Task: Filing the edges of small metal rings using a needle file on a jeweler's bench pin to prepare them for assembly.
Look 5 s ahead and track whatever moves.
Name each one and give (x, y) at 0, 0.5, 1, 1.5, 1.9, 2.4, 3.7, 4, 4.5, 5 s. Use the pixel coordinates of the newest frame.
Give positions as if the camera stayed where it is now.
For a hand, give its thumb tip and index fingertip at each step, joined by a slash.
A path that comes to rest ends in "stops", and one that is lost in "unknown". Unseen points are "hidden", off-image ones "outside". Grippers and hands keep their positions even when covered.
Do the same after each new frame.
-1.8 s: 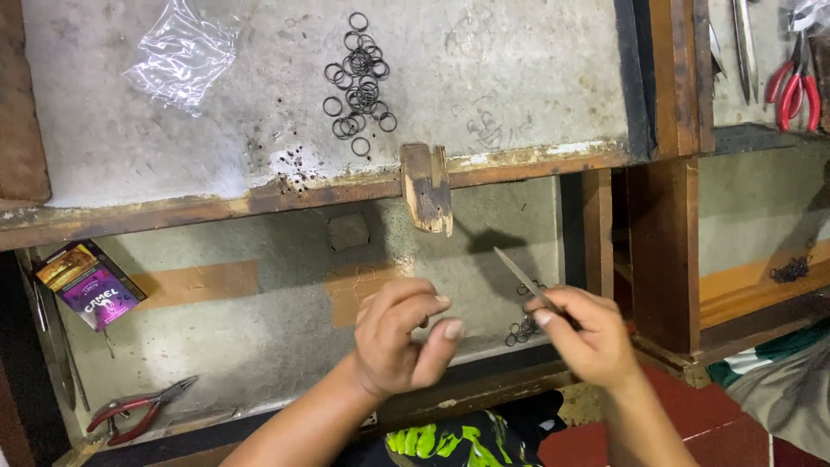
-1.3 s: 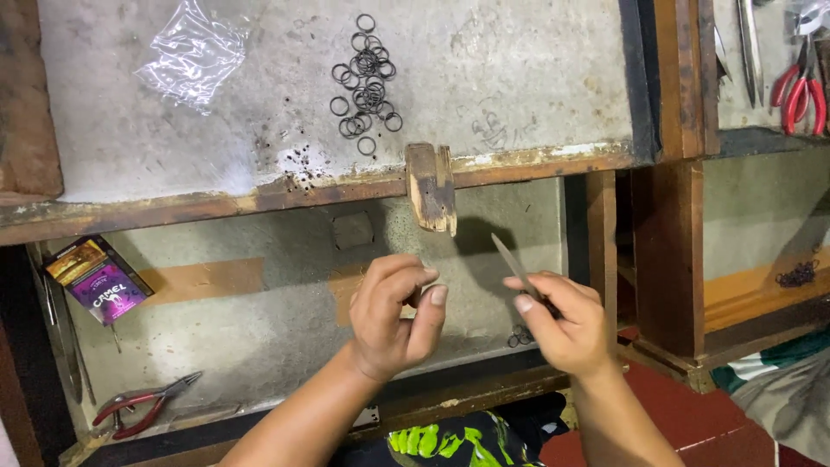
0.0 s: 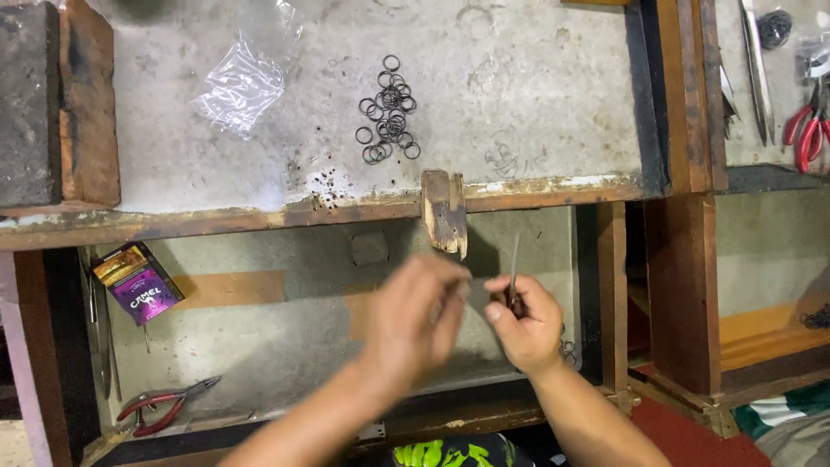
metal needle file: (514, 275) (488, 280) (477, 288) (461, 290) (462, 299) (484, 298) (496, 243) (495, 245) (474, 252) (464, 248)
small dark metal ring: (464, 288) (468, 303) (466, 308) (461, 318) (459, 318) (465, 315) (459, 272) (461, 261) stops
left hand: (462, 294)/(473, 278) (461, 310)/(465, 300) (459, 308)/(464, 298) (452, 314)/(456, 307) (454, 317)/(459, 310) (456, 312)/(461, 305) (456, 279)/(456, 273) (459, 266)/(453, 262) (461, 264)/(453, 266) (455, 268)/(454, 273)
right hand: (485, 302)/(486, 287) (477, 304)/(477, 303) (461, 312)/(471, 312) (458, 316)/(466, 319) (457, 320)/(466, 323) (467, 309)/(476, 314) (503, 276)/(487, 265) (505, 274)/(487, 262) (490, 283)/(487, 253) (484, 274)/(473, 257)

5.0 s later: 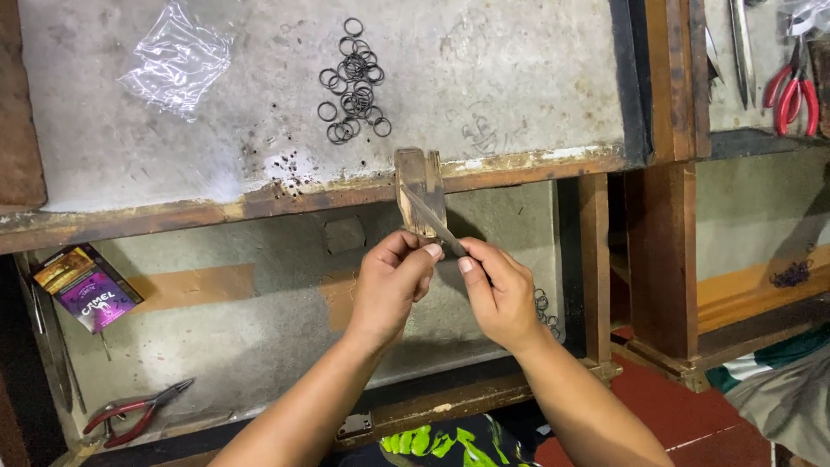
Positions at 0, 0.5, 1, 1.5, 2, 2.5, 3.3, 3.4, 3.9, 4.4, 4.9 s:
metal needle file: (442, 231) (443, 232) (460, 231) (441, 231) (434, 233) (429, 228) (432, 229) (446, 237) (425, 230) (427, 230) (459, 238)
left hand: (435, 252)/(433, 257) (438, 245)/(434, 248) (438, 248)/(432, 242) (435, 246)/(438, 236) stops
right hand: (464, 257)/(453, 240) (462, 255)/(449, 243) (479, 253)/(465, 251) (466, 240)/(453, 245) (465, 242)/(456, 245) (460, 235)/(450, 238) (461, 236)/(451, 239) (471, 241)/(463, 244) (455, 237)/(445, 238) (454, 237)/(446, 236) (478, 243)/(471, 243)

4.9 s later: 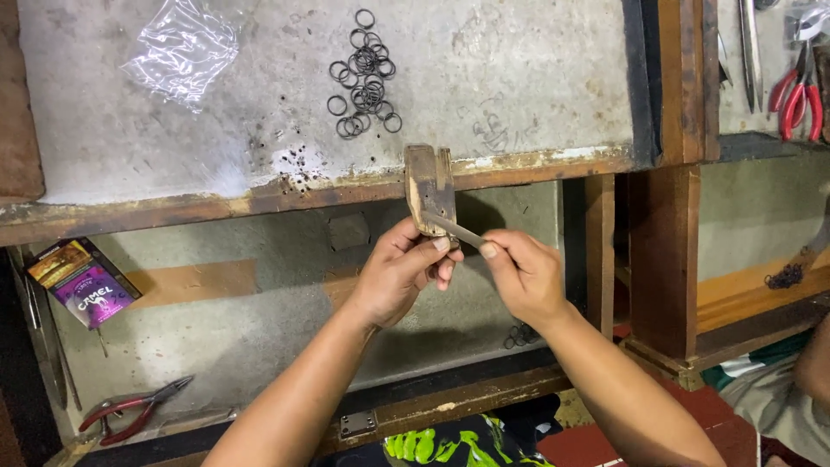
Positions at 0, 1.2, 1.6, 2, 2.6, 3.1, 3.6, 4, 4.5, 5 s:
metal needle file: (467, 236) (475, 246) (443, 231) (478, 239) (486, 247) (490, 250) (505, 276) (502, 277) (485, 261) (475, 251)
small dark metal ring: (450, 241) (449, 241) (448, 240) (449, 241) (450, 241) (451, 241) (473, 292) (475, 291) (461, 270) (446, 246)
left hand: (446, 243)/(451, 236) (447, 244)/(452, 235) (445, 243)/(451, 235) (445, 245)/(450, 236) (445, 243)/(450, 236) (446, 242)/(450, 235) (465, 288)/(468, 287) (466, 294)/(472, 286) (459, 271)/(465, 280) (450, 251)/(448, 263)
right hand: (486, 242)/(480, 241) (493, 252)/(487, 253) (466, 233)/(458, 236) (492, 242)/(485, 243) (502, 250)/(493, 256) (501, 257)/(495, 256) (459, 302)/(461, 288) (481, 303)/(482, 299) (464, 286)/(469, 276) (489, 300)/(491, 260)

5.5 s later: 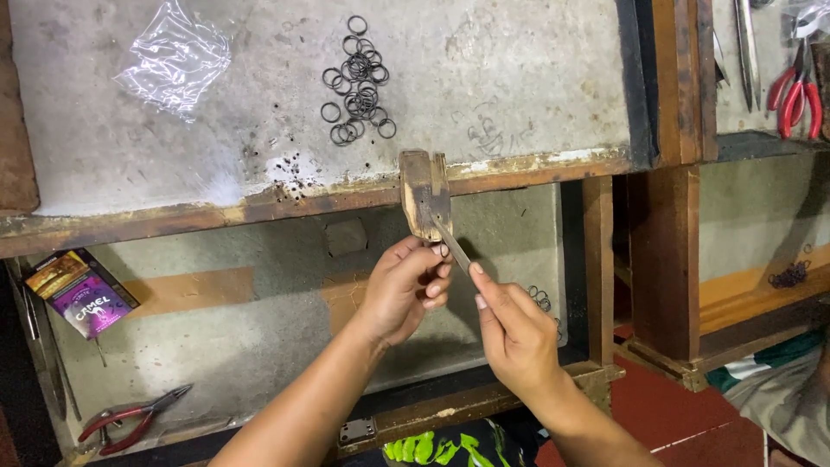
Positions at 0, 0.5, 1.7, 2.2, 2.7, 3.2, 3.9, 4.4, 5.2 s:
metal needle file: (462, 258) (463, 261) (470, 273) (472, 255) (467, 242) (456, 233) (456, 247) (452, 239) (459, 248)
right hand: (482, 299)/(477, 270) (479, 301)/(476, 269) (487, 311)/(484, 281) (493, 292)/(480, 265) (488, 277)/(475, 250) (486, 270)/(468, 244) (479, 280)/(465, 254) (476, 275)/(462, 251) (482, 284)/(466, 256)

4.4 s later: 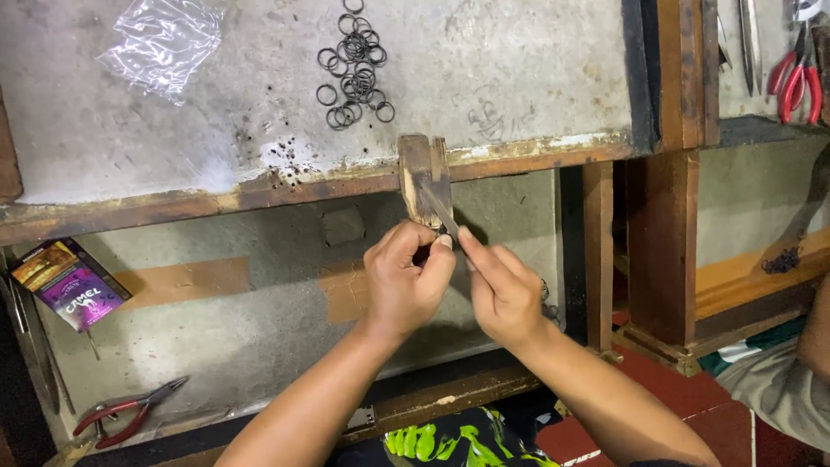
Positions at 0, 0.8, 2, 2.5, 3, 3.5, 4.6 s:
metal needle file: (451, 226) (459, 234) (445, 207) (450, 205) (453, 220) (479, 202) (474, 252)
right hand: (476, 262)/(462, 237) (482, 270)/(467, 243) (470, 243)/(454, 218) (474, 246)/(462, 217) (478, 259)/(467, 231) (490, 245)/(487, 210) (492, 286)/(481, 254)

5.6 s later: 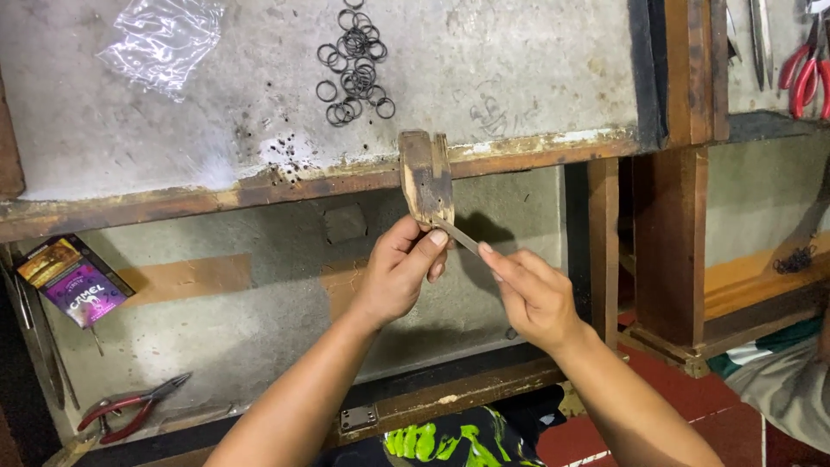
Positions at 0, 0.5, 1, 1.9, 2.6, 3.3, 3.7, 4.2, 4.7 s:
metal needle file: (472, 245) (471, 243) (476, 246) (486, 244) (471, 239) (463, 236) (451, 232) (551, 246) (493, 244)
small dark metal ring: (440, 230) (438, 232) (440, 230) (441, 231) (441, 232) (442, 231) (442, 233) (442, 230) (466, 269)
left hand: (438, 237)/(444, 242) (439, 235)/(442, 244) (440, 235)/(440, 242) (443, 234)/(445, 232) (441, 233)/(447, 228) (440, 234)/(449, 226) (441, 235)/(448, 227) (439, 234)/(446, 234) (456, 273)/(463, 280)
right hand: (501, 271)/(484, 254) (501, 264)/(478, 248) (511, 266)/(489, 252) (509, 265)/(494, 245) (506, 255)/(485, 244) (501, 249)/(477, 238) (490, 246)/(466, 235) (558, 279)/(555, 249) (479, 264)/(465, 240)

